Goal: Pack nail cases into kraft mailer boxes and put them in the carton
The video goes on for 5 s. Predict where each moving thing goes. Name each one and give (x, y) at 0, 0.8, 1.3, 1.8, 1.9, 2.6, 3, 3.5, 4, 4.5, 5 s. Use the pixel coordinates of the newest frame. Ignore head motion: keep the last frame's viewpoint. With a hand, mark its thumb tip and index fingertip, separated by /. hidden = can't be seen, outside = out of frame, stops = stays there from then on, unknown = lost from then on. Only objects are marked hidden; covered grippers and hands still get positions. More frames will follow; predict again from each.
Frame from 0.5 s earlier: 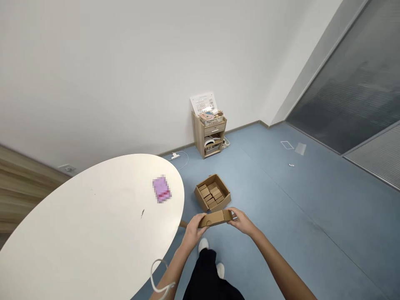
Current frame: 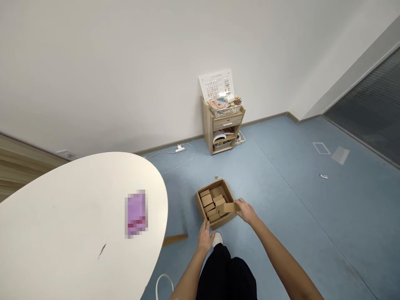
folded kraft mailer box: (229, 208) (216, 193) (215, 195) (214, 202) (214, 202) hidden hidden hidden hidden hidden hidden
left hand: (212, 232)/(209, 221) (212, 207)/(209, 201) (213, 209)/(211, 203) (200, 222)/(204, 219) (177, 242)/(183, 237) outside unknown
right hand: (239, 212)/(233, 204) (220, 194)/(217, 191) (219, 196)/(217, 190) unknown

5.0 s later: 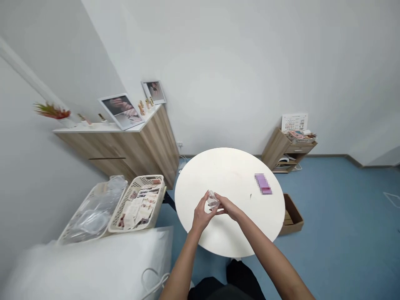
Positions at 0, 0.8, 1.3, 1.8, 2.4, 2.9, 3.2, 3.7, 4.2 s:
clear plastic nail case: (212, 201) (241, 199) (233, 207) (233, 214) hidden hidden hidden hidden hidden
left hand: (216, 207)/(208, 191) (230, 198)/(232, 197) (218, 206)/(216, 205) (158, 264)/(160, 255) outside outside outside outside outside
right hand: (215, 194)/(208, 199) (245, 199)/(238, 195) (242, 201)/(240, 202) (182, 224)/(179, 219) outside outside unknown

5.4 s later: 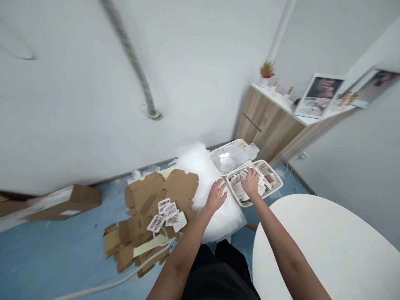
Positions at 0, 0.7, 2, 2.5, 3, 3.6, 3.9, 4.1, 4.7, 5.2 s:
small bunch of nail cards: (160, 221) (157, 224) (153, 218) (112, 235) (135, 209) (237, 181) (250, 181) hidden hidden hidden
press-on nail card: hidden (170, 216) hidden (162, 196) (167, 189) (253, 178) (281, 199) (314, 249) outside outside
left hand: (225, 192)/(228, 183) (162, 222)/(157, 208) (160, 214)/(156, 211) (123, 226)/(117, 231) (146, 203)/(144, 206) (238, 179)/(236, 176) (246, 185)/(246, 174) (266, 211)/(270, 202) outside/(314, 297) outside
right hand: (241, 176)/(247, 168) (169, 223)/(178, 211) unknown

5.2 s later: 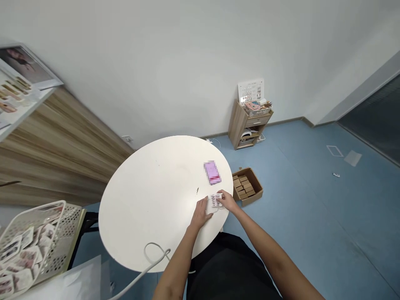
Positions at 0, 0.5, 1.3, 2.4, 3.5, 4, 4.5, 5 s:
clear plastic nail case: (214, 204) (218, 202) (219, 200) (214, 200) (214, 202) (208, 190) (207, 187) (203, 187)
press-on nail card: (216, 201) (213, 204) (214, 204) (214, 201) (214, 202) (208, 190) (207, 187) (203, 187)
left hand: (211, 212)/(209, 196) (212, 211)/(211, 196) (215, 209)/(212, 196) (212, 211)/(214, 198) (210, 212)/(208, 200) (204, 190)/(208, 188) (201, 186)/(204, 182) (199, 186)/(202, 184)
right hand: (218, 199)/(216, 195) (215, 203)/(212, 199) (229, 194)/(231, 196) (220, 207)/(213, 200) (218, 208)/(213, 195) (208, 197)/(208, 184) (208, 193)/(208, 181) (209, 186)/(207, 186)

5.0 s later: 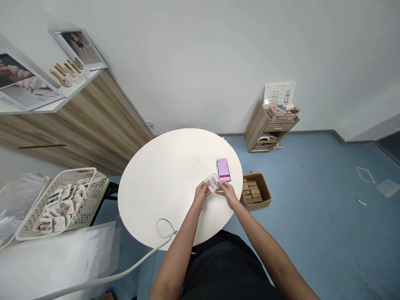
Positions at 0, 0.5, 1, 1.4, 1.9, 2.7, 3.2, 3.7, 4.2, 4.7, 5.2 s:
clear plastic nail case: (212, 182) (202, 185) (189, 178) (188, 178) stops
press-on nail card: (212, 182) (202, 185) (189, 178) (188, 178) stops
white foam wrap sheet: (59, 261) (59, 261) (59, 261) (59, 261) (59, 261) (59, 261) (59, 261) (45, 270) (31, 276) (124, 201) (171, 199)
left hand: (210, 181)/(212, 179) (197, 185)/(198, 186) (188, 201)/(174, 194) (191, 207)/(174, 196) (115, 249)/(122, 243) outside/(55, 288) outside/(43, 293) outside/(44, 295) outside/(12, 295) (99, 234)/(112, 220) (152, 211)/(161, 204)
right hand: (219, 183)/(216, 182) (201, 190)/(205, 178) (191, 183)/(190, 171) (189, 181)/(188, 171) (126, 224)/(123, 216) (69, 284)/(58, 284) (47, 290)/(49, 286) outside/(23, 298) (41, 274)/(21, 283) (156, 205)/(147, 202) (200, 217)/(191, 210)

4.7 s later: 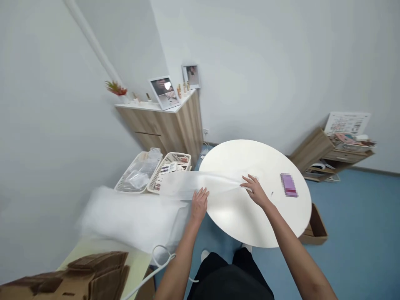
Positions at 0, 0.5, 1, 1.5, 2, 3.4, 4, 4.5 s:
clear plastic nail case: (254, 181) (254, 181) (254, 181) (252, 179) (264, 180) (248, 199) stops
press-on nail card: (254, 181) (254, 181) (254, 181) (252, 179) (264, 180) (248, 199) stops
white foam wrap sheet: (203, 183) (233, 193) (232, 198) (232, 195) (240, 191) (244, 191) (245, 188) (246, 187)
left hand: (204, 199)/(210, 193) (228, 197)/(234, 195) (238, 198)/(229, 189) (238, 201)/(232, 183) (246, 201)/(247, 182) (241, 209)/(244, 211) (242, 204)/(248, 198) (240, 204)/(247, 197)
right hand: (248, 190)/(239, 186) (273, 216)/(262, 208) (245, 224)/(242, 212) (253, 186)/(253, 174) (265, 186)/(266, 173) (258, 216)/(254, 213) (256, 200)/(257, 203) (256, 199)/(255, 194)

